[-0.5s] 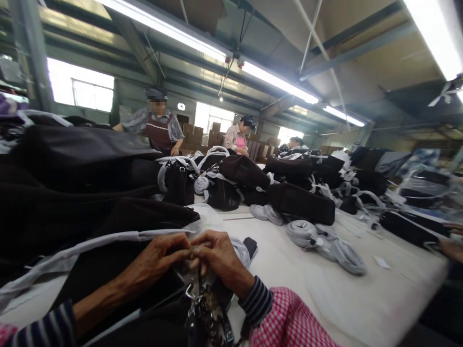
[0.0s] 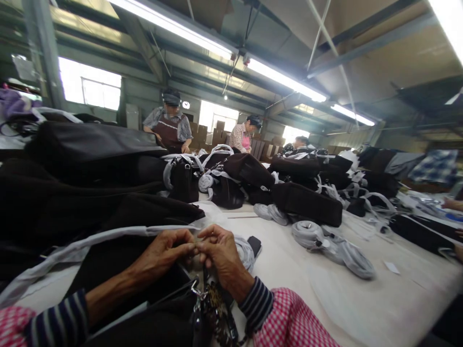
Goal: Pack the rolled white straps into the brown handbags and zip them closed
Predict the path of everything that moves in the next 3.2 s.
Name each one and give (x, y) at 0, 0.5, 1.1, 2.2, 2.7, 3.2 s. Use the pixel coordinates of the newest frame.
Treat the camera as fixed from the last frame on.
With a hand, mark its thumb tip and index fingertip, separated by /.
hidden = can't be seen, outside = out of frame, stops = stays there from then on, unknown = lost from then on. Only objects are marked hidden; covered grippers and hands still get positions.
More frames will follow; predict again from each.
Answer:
dark brown handbag with white-wrapped handles: (148, 304) (125, 337) (144, 300) hidden hidden (114, 340)
small green paper slip: hidden hidden hidden outside outside (230, 318)
left hand: (199, 244)/(192, 254) (197, 249)/(191, 255) (192, 257)/(187, 260) unknown
right hand: (197, 245)/(200, 238) (197, 250)/(199, 250) outside outside outside (232, 320)/(230, 326)

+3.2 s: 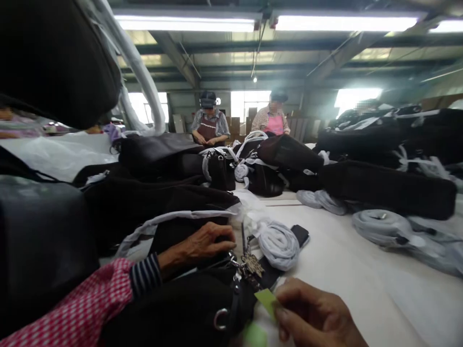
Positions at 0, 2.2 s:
dark brown handbag with white-wrapped handles: (181, 294) (182, 274)
small green paper slip: (267, 302) (226, 223)
left hand: (232, 245)/(229, 249) (222, 230)/(221, 234)
right hand: (268, 305)/(268, 309) (229, 218)/(229, 219)

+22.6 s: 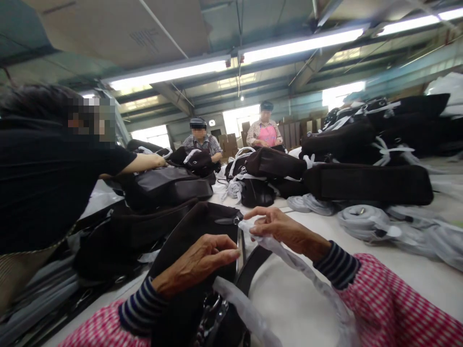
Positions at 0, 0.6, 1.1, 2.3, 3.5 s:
dark brown handbag with white-wrapped handles: (199, 265) (187, 253) (202, 266) (189, 277) (193, 284)
left hand: (240, 252)/(239, 262) (152, 258)/(143, 241) unknown
right hand: (251, 232)/(245, 221) (239, 246)/(238, 245) (245, 264)/(242, 267) (232, 252)/(231, 251) (234, 259)/(233, 263)

